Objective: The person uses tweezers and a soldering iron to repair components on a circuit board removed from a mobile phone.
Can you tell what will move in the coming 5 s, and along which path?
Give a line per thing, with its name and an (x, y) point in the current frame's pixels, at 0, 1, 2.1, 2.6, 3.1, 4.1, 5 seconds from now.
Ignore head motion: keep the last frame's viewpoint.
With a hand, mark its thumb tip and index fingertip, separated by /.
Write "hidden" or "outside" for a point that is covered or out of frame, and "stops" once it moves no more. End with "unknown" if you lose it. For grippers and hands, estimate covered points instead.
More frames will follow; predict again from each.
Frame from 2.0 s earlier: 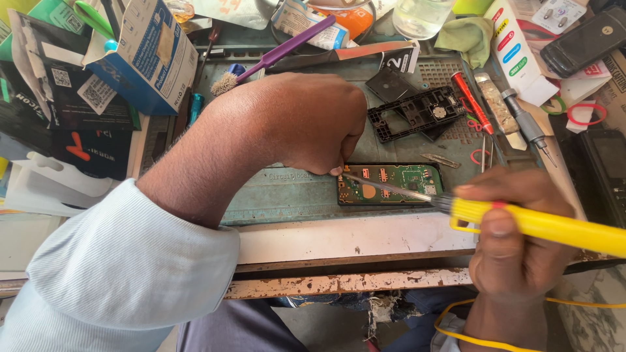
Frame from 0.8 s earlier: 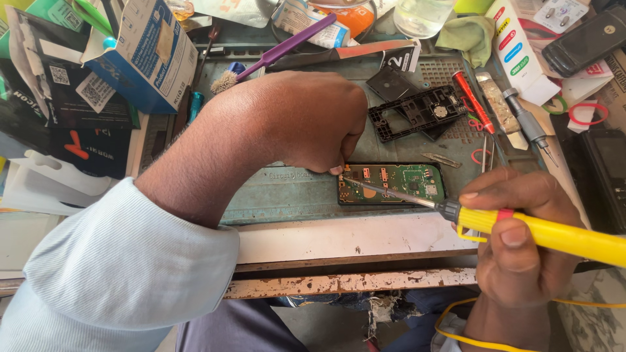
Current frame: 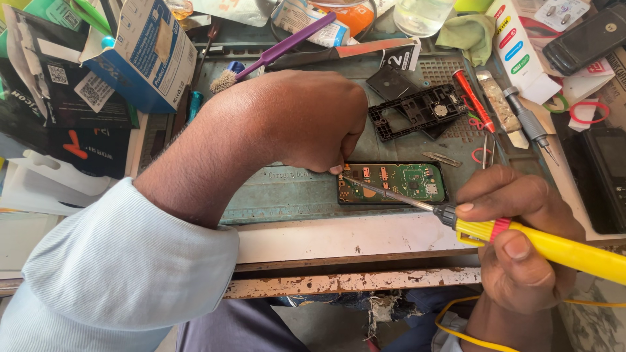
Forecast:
yellow soldering iron: (475, 227) (472, 228) (474, 234) (474, 233) (474, 232) (485, 218) (481, 218)
right hand: (511, 240)/(474, 213) (505, 239)/(476, 213) (493, 235)/(491, 211) (487, 235)/(488, 213) (483, 236)/(483, 212) (518, 222)/(501, 207) (508, 221)/(499, 207)

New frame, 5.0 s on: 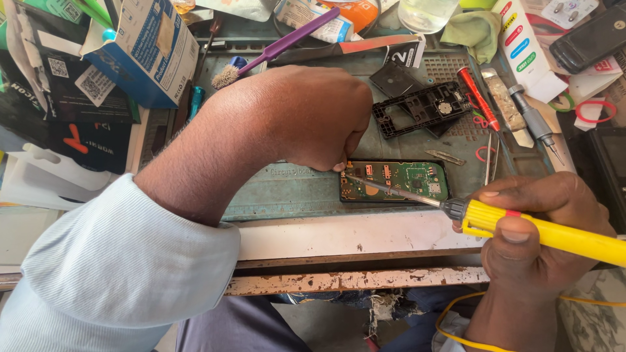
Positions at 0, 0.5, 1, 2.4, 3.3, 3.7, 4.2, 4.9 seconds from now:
right hand: (512, 221)/(503, 207) (522, 234)/(503, 201) (517, 234)/(496, 204) (512, 216)/(492, 213) (515, 215)/(495, 210) (517, 218)/(494, 211) (516, 221)/(493, 213) (514, 224)/(494, 210)

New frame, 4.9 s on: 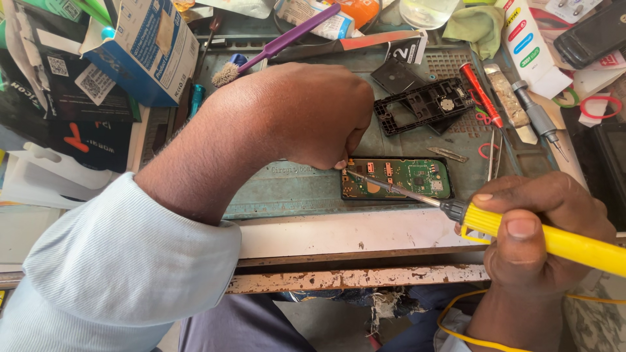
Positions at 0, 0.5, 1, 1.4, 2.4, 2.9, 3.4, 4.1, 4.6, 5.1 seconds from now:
right hand: (517, 219)/(497, 205) (514, 214)/(500, 210) (517, 219)/(501, 215) (521, 221)/(504, 215) (523, 234)/(503, 215) (523, 234)/(502, 216) (508, 221)/(497, 212) (495, 217)/(491, 208) (500, 218)/(494, 209) (510, 215)/(501, 213)

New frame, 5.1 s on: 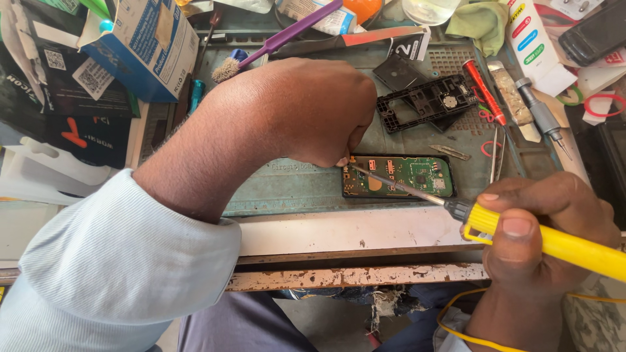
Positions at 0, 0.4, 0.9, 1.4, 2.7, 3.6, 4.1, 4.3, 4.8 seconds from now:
yellow soldering iron: (485, 220) (477, 221) (479, 225) (526, 222) (524, 229) (613, 161) (601, 184) (586, 200) (614, 198)
phone body with green circuit board: (397, 176) (397, 177) (397, 177) (398, 177) (398, 178) (397, 177) (368, 162) (368, 163) (380, 166)
left hand: (326, 137)/(324, 139) (327, 138)/(321, 142) (329, 136)/(323, 139) (329, 139)/(320, 146) (363, 156)/(345, 131) (368, 214)/(383, 152) (331, 177)/(368, 138) (329, 177)/(362, 138) (360, 194)/(371, 139)
right hand: (515, 211)/(505, 209) (504, 218)/(497, 210) (510, 218)/(503, 215) (565, 219)/(537, 212) (572, 215)/(542, 228) outside/(594, 189) outside/(592, 195) outside/(599, 203) outside/(599, 198)

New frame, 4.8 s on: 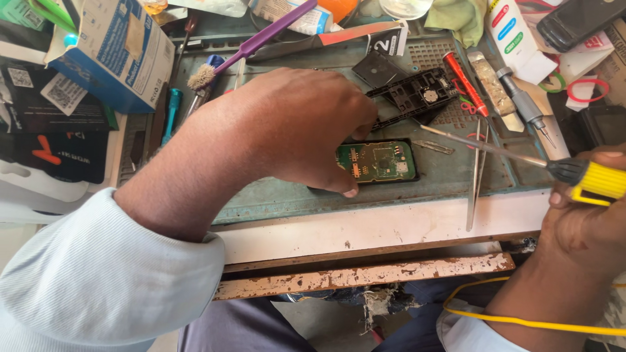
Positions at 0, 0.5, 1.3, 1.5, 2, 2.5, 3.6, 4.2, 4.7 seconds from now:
yellow soldering iron: (602, 181) (601, 177) (594, 177) (597, 177) (590, 187) (571, 189) (560, 178) stops
phone body with green circuit board: (361, 163) (360, 170) (368, 125) (367, 137) (351, 155) stops
left hand: (343, 193)/(351, 136) (333, 190)/(349, 133) (372, 154)/(371, 105) (354, 169)/(372, 106) (315, 171)/(355, 131) (312, 177)/(344, 133) (317, 190)/(340, 136) (318, 192)/(361, 134) (320, 193)/(358, 134)
right hand: outside/(587, 182) outside/(589, 177) (625, 172)/(590, 178) (624, 169)/(589, 176) outside/(576, 191) outside/(569, 191) (605, 172)/(554, 181) (607, 164)/(560, 177) (604, 170)/(558, 181)

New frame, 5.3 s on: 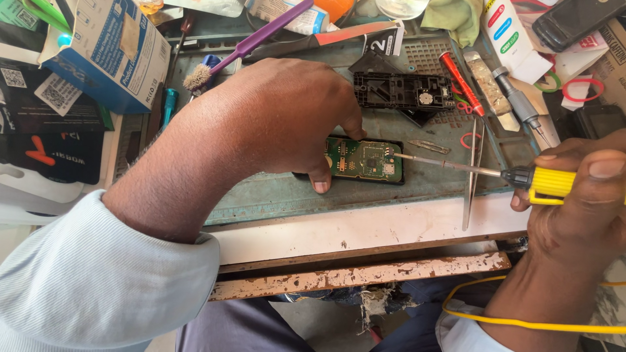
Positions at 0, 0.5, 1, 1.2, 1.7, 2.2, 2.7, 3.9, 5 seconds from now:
yellow soldering iron: (552, 183) (552, 185) (550, 184) (549, 185) (548, 187) (552, 179) (546, 183) (555, 168) (552, 168)
right hand: (597, 169)/(548, 184) (592, 171)/(551, 184) (590, 175)/(543, 184) (598, 185)/(545, 181) (584, 205)/(547, 178) (599, 181)/(554, 178) (590, 201)/(551, 183) (610, 171)/(558, 176) (609, 167)/(562, 174)

